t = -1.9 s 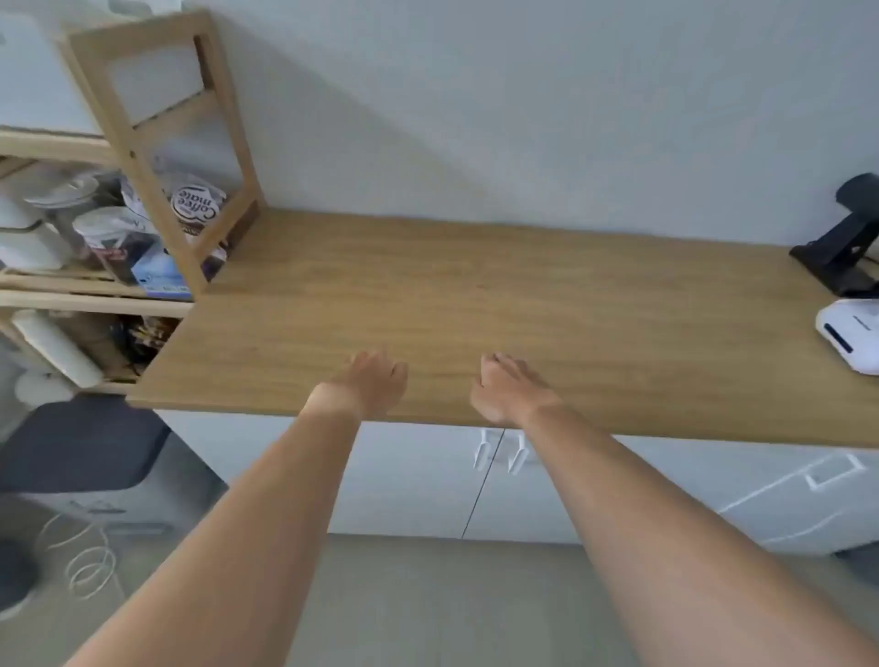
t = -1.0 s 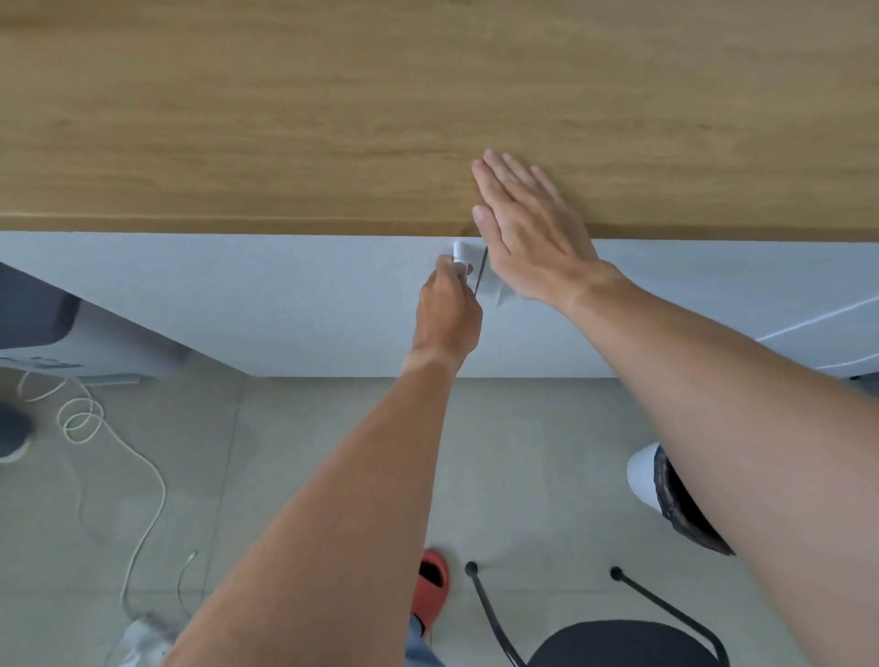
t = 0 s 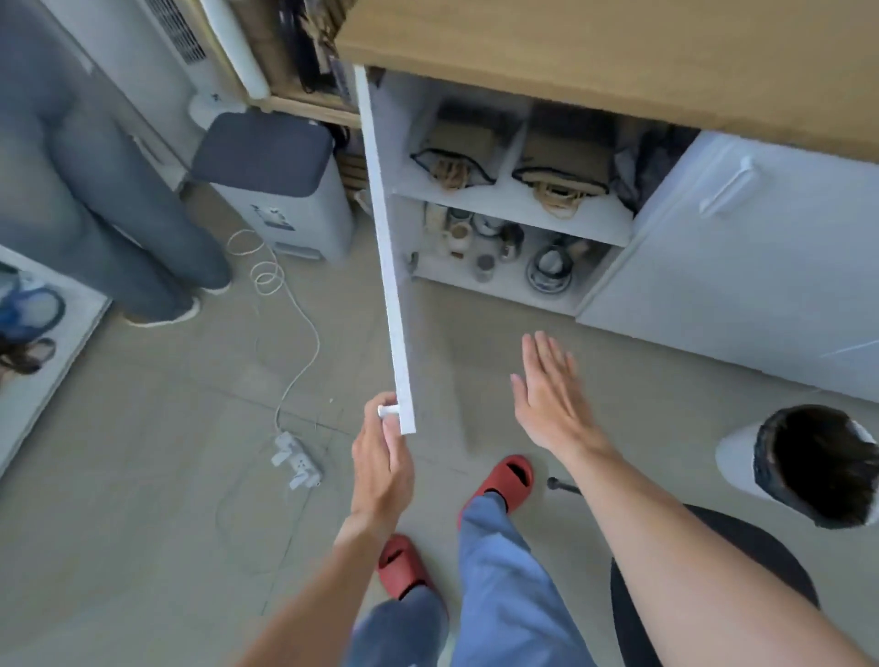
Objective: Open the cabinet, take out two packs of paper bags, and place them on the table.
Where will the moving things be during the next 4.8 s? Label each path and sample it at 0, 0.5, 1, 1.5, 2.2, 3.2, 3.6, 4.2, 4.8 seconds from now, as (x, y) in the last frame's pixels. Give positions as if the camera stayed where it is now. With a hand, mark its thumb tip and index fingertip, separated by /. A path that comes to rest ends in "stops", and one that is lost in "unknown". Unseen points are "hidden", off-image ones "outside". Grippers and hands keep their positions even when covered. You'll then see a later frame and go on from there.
white cabinet door: (390, 268) (253, 293) (280, 267) (279, 260) stops
striped plastic pack of paper bags: (460, 142) (460, 142) (460, 142) (460, 142) (455, 145) (441, 230) (434, 172) (509, 4) outside
left hand: (389, 412)/(408, 406) (155, 418)/(196, 401) (190, 406)/(159, 405) (413, 216)/(396, 217) (420, 130)/(423, 150) (411, 208)/(400, 227) (393, 151)/(378, 164) outside outside
right hand: (518, 374)/(532, 336) (307, 399)/(319, 361) (314, 355)/(322, 320) (472, 210)/(482, 189) (463, 136)/(494, 132) (449, 213)/(482, 218) (451, 161)/(495, 150) outside outside

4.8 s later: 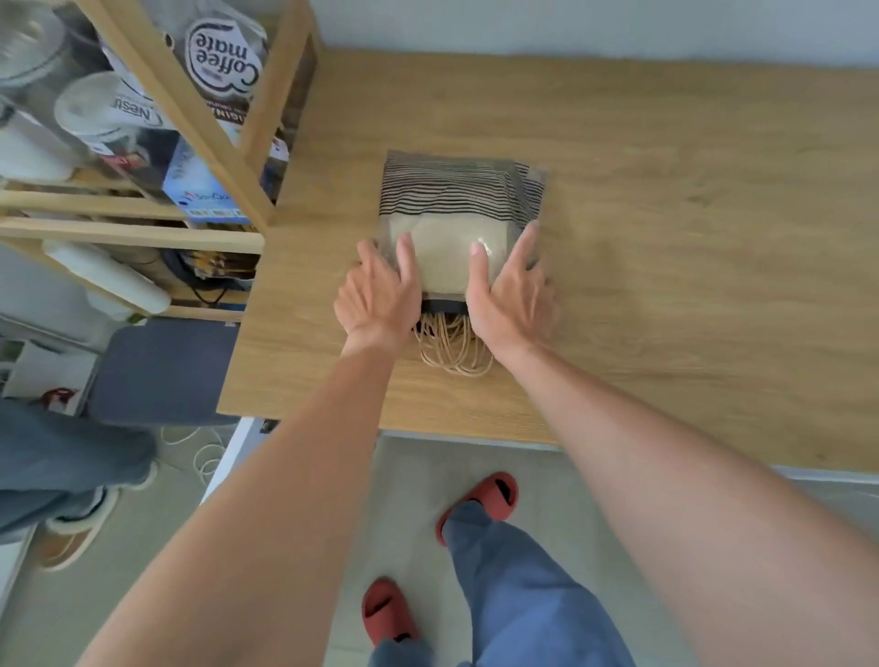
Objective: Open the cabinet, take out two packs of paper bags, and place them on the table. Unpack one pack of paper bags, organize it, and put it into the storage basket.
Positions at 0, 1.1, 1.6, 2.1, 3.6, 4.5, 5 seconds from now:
striped plastic pack of paper bags: (456, 234) hidden hidden (441, 247) (441, 247) (441, 247) (451, 232)
striped plastic pack of paper bags: (516, 376) (516, 376) (520, 378) (503, 524) (691, 256) (683, 269) (683, 269)
left hand: (403, 235)/(377, 254) (475, 389)/(466, 386) (483, 373)/(466, 376) (452, 523)/(443, 520) (626, 261)/(597, 266) (482, 346)/(454, 338) (459, 340)/(447, 352)
right hand: (483, 245)/(542, 219) (558, 389)/(572, 384) (551, 374)/(577, 380) (541, 528)/(560, 537) (755, 267)/(766, 295) (544, 342)/(537, 334) (513, 337)/(517, 291)

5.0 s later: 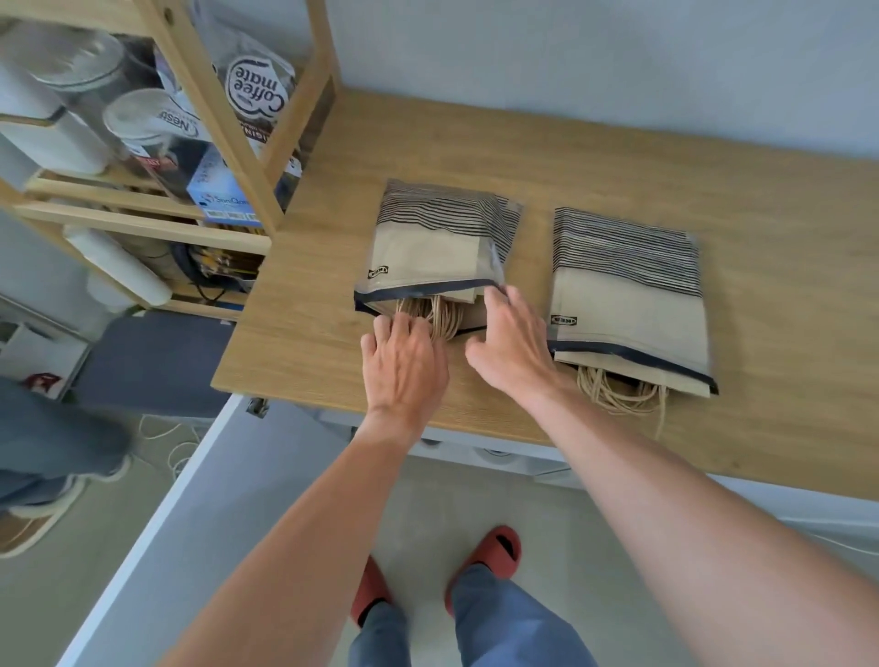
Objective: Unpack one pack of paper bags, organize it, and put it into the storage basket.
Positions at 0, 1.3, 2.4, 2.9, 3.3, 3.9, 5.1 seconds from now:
stack of brown paper bags: hidden (412, 311) (440, 310) (429, 324) (419, 344) (410, 385) (377, 333)
left hand: (433, 337)/(421, 347) (444, 376)/(428, 371) (397, 294)/(387, 262) (411, 308)/(363, 286) (397, 317)/(387, 337) (382, 349)/(387, 371) (361, 363)/(380, 346)
right hand: (478, 337)/(485, 300) (418, 310)/(444, 300) (423, 322)/(453, 334) (418, 341)/(443, 336) (416, 348)/(436, 357) (397, 374)/(415, 370) (378, 322)/(378, 314)

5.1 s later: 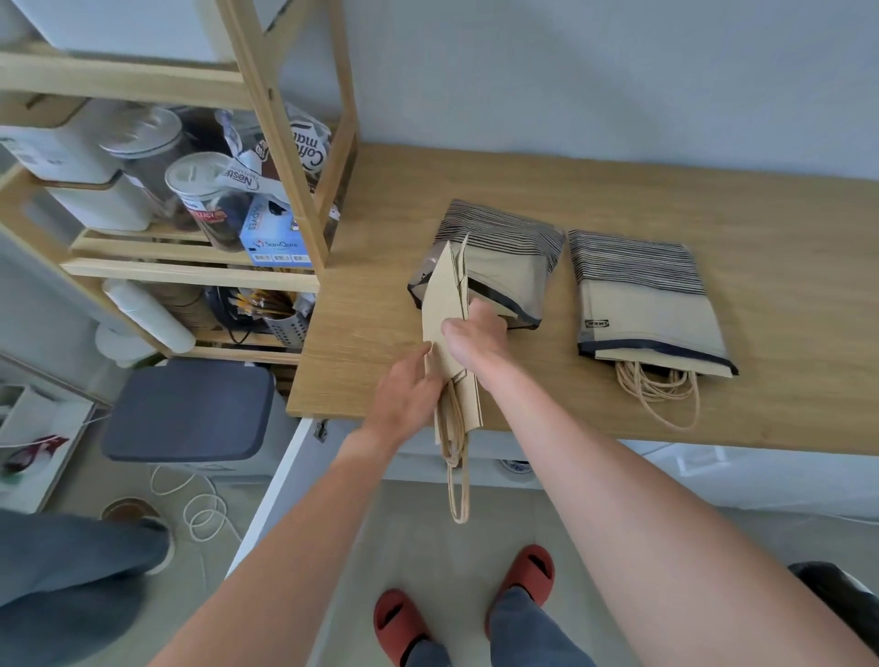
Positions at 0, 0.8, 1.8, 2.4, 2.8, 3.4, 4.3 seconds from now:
stack of brown paper bags: (450, 344) (431, 337) (419, 339) (418, 344) (420, 334) (416, 319) (411, 339)
left hand: (438, 372)/(448, 358) (461, 385)/(427, 336) (380, 355)/(383, 301) (385, 358)/(398, 314) (454, 353)/(410, 328) (362, 355)/(369, 343) (395, 369)/(414, 359)
right hand: (453, 334)/(453, 327) (412, 302)/(440, 306) (430, 308)/(461, 311) (448, 311)/(462, 311) (443, 290)/(451, 303) (466, 294)/(446, 302) (410, 342)/(415, 327)

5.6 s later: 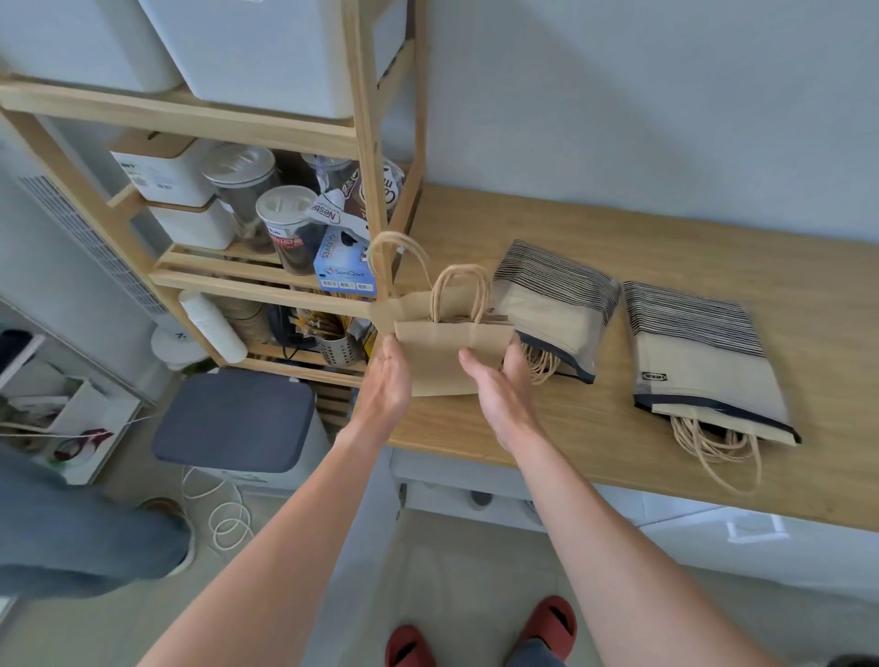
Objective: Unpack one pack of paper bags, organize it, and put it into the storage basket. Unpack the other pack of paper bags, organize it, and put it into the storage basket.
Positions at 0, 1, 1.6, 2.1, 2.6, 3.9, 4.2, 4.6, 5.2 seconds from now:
stack of brown paper bags: (439, 347) (448, 364) (494, 91) outside outside outside outside outside hidden
left hand: (388, 332)/(410, 345) (397, 331)/(416, 356) (434, 102)/(427, 65) outside outside outside outside outside (618, 241)/(593, 212)
right hand: (456, 349)/(485, 328) (478, 348)/(511, 324) (552, 127)/(537, 107) outside outside outside outside outside (742, 278)/(724, 245)

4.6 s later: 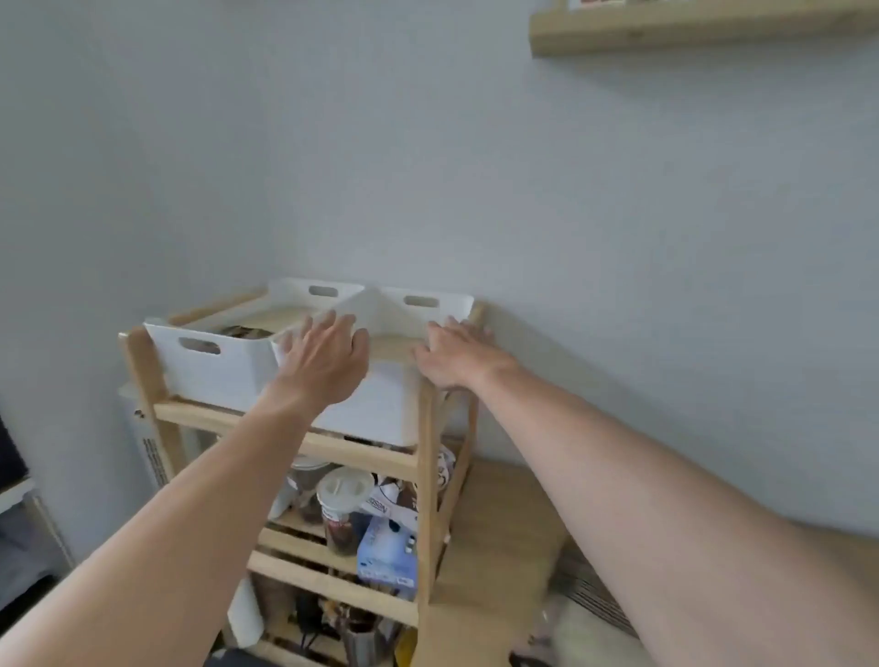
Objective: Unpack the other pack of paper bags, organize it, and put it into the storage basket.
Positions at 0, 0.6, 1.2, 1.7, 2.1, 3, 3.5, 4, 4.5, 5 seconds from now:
left hand: (354, 330)/(352, 330) (698, 629)/(660, 577) outside outside outside outside outside outside outside outside
right hand: (422, 340)/(435, 332) outside/(837, 637) outside outside outside outside outside outside outside outside

